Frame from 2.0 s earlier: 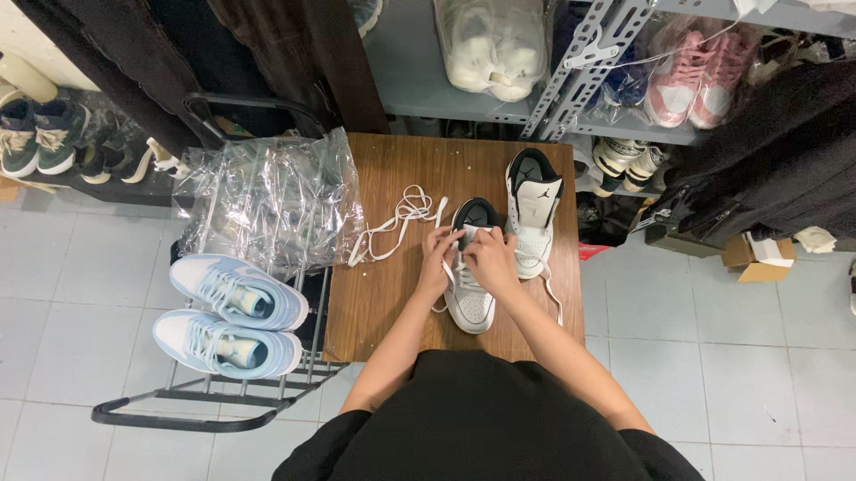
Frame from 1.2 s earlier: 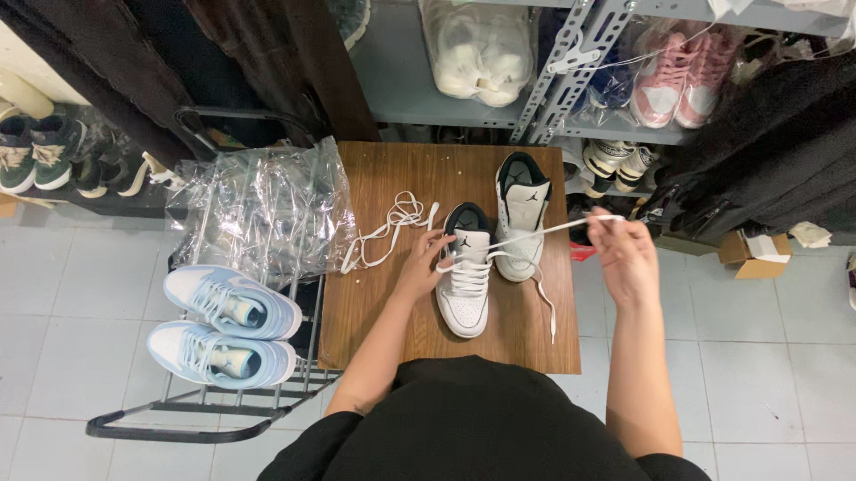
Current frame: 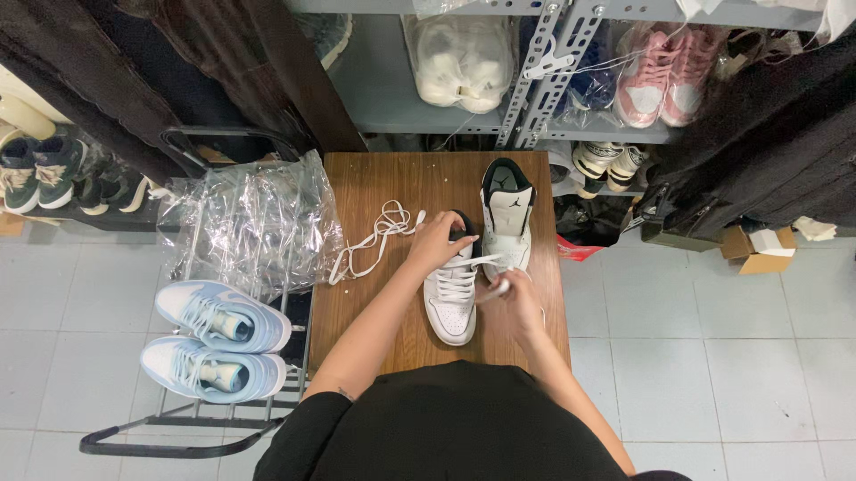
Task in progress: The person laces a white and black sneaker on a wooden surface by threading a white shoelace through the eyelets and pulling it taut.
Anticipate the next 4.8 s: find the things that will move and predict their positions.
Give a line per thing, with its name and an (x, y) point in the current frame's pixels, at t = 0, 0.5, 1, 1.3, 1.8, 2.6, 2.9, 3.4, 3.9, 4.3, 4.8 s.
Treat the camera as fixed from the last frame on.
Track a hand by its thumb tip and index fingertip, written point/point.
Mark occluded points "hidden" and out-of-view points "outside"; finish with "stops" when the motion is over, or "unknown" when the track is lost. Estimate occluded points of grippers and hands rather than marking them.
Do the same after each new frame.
white shoelace: (468, 273) (463, 288) (454, 269) (453, 269) (483, 268) (464, 278) (471, 283) (472, 283) (469, 285) (467, 284) (450, 271)
left hand: (476, 244)/(462, 230) (470, 250)/(468, 247) (350, 245)/(357, 237) (401, 253)/(387, 237) (485, 267)/(487, 271) (464, 307)/(459, 302) (489, 266)/(472, 270) (483, 256)/(473, 269) (476, 269)/(473, 264) (472, 263)/(471, 261) (375, 244)/(370, 251)
right hand: (506, 274)/(501, 279) (518, 326)/(522, 341) (580, 268)/(561, 255) (572, 277)/(571, 240) (574, 262)/(580, 245) (494, 264)/(494, 265) (496, 261)/(497, 264) (491, 258)/(496, 264) (489, 258)/(493, 262) (488, 266)/(483, 253) (484, 271)/(480, 255)

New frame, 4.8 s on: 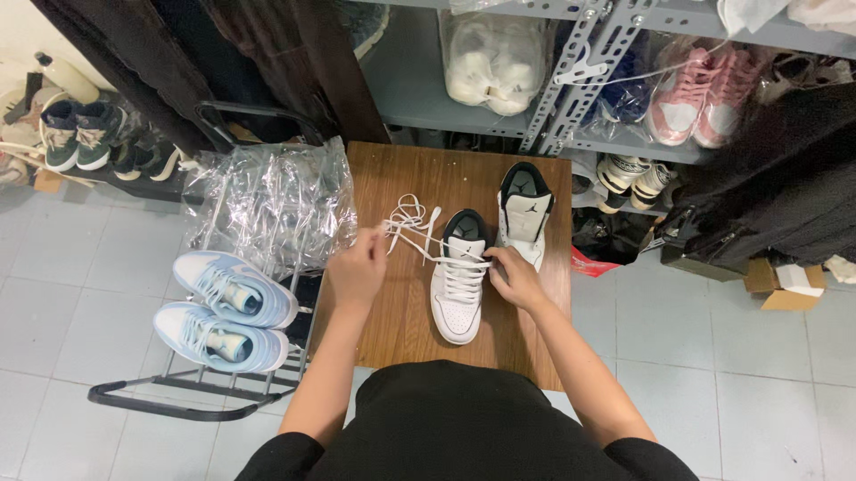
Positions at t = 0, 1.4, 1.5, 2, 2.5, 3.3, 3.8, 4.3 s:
white shoelace: (456, 266) (436, 267) (435, 269) (431, 269) (426, 265) (405, 265) (416, 262) (422, 280)
left hand: (384, 232)/(380, 238) (356, 248)/(356, 239) (359, 246)/(357, 238) (371, 253)/(371, 238) (363, 243)/(367, 232) (349, 228)/(347, 212) (336, 223)/(335, 207) (399, 255)/(402, 241)
right hand: (491, 270)/(488, 254) (445, 273)/(448, 272) (443, 274)/(443, 276) (443, 275)/(438, 273) (438, 271)/(433, 268) (422, 277)/(421, 272) (448, 278)/(450, 274) (406, 307)/(399, 289)

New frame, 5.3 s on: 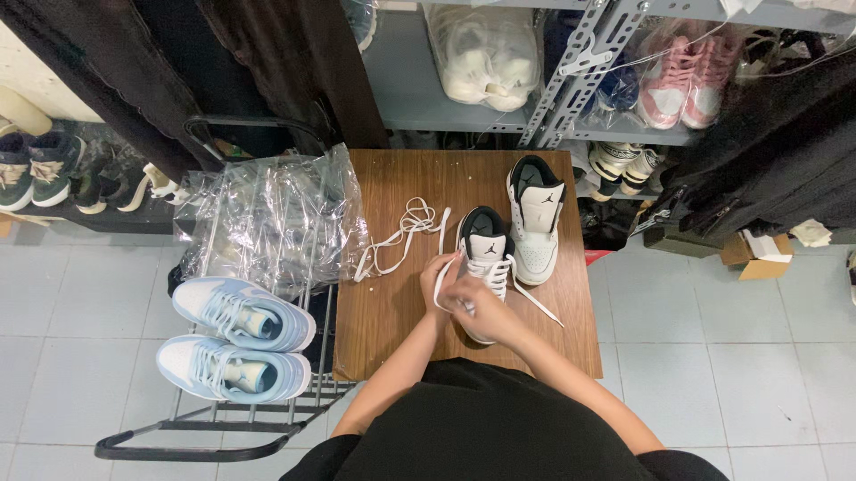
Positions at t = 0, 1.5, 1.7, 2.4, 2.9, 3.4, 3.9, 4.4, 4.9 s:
white and black laced sneaker: (483, 273) (481, 277) (482, 276) (470, 283) stops
white shoelace: (479, 273) (494, 259) (499, 257) (478, 281) (478, 288) (473, 262) (483, 267) (492, 267) (477, 279)
left hand: (459, 259)/(457, 255) (461, 259)/(467, 240) (464, 261)/(468, 240) (485, 250)/(474, 243) (500, 284)/(505, 265) (389, 213)/(392, 226) (478, 267)/(484, 260) (478, 270)/(480, 265) (465, 292)/(462, 284)
right hand: (454, 301)/(447, 290) (577, 219)/(579, 221) (630, 225)/(633, 227) (461, 331)/(487, 302) (478, 315)/(486, 309) (545, 287)/(543, 299) (557, 264)/(544, 270) (562, 272)/(555, 245) (533, 274)/(536, 268)

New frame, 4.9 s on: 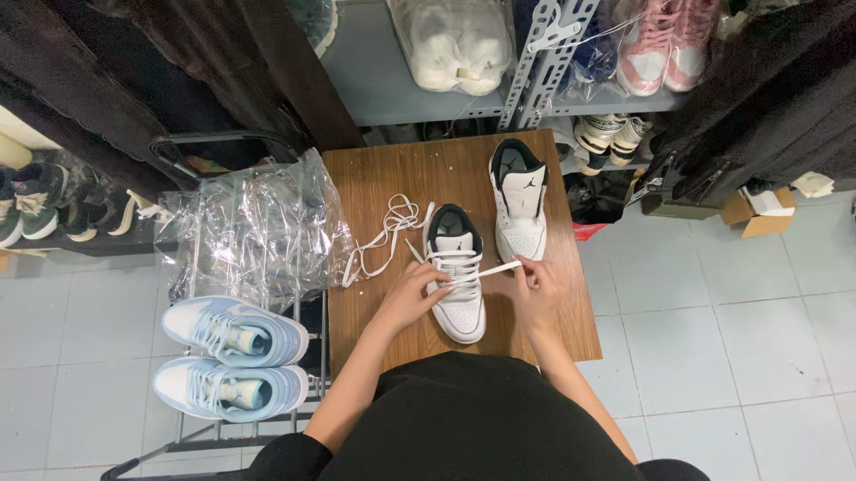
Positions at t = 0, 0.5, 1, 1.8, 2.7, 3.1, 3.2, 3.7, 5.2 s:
white shoelace: (463, 275) (469, 268) (479, 261) (480, 268) (476, 269) (470, 274) (470, 274) (467, 273) (455, 264)
left hand: (449, 292)/(446, 283) (469, 280)/(463, 277) (493, 237)/(475, 246) (489, 240)/(475, 246) (481, 246)/(472, 246) (478, 248)/(468, 249) (475, 251)/(464, 251) (468, 250)/(465, 245) (430, 250)/(423, 250)
right hand: (518, 265)/(520, 258) (498, 242)/(505, 245) (501, 237)/(509, 239) (491, 232)/(499, 229) (492, 234)/(497, 230) (482, 239)/(485, 234) (482, 239)/(486, 232) (482, 238)/(484, 228) (475, 244)/(477, 241)

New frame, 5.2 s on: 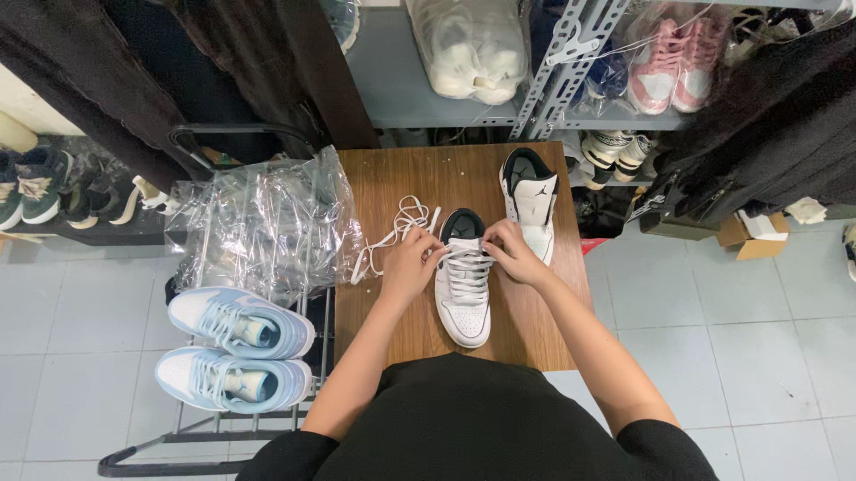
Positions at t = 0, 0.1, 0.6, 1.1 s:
left hand: (446, 251)/(438, 250) (436, 242)/(430, 243) (443, 266)/(434, 236) (404, 244)/(404, 230)
right hand: (487, 247)/(489, 244) (485, 247)/(487, 244) (503, 267)/(505, 271) (486, 265)/(486, 251)

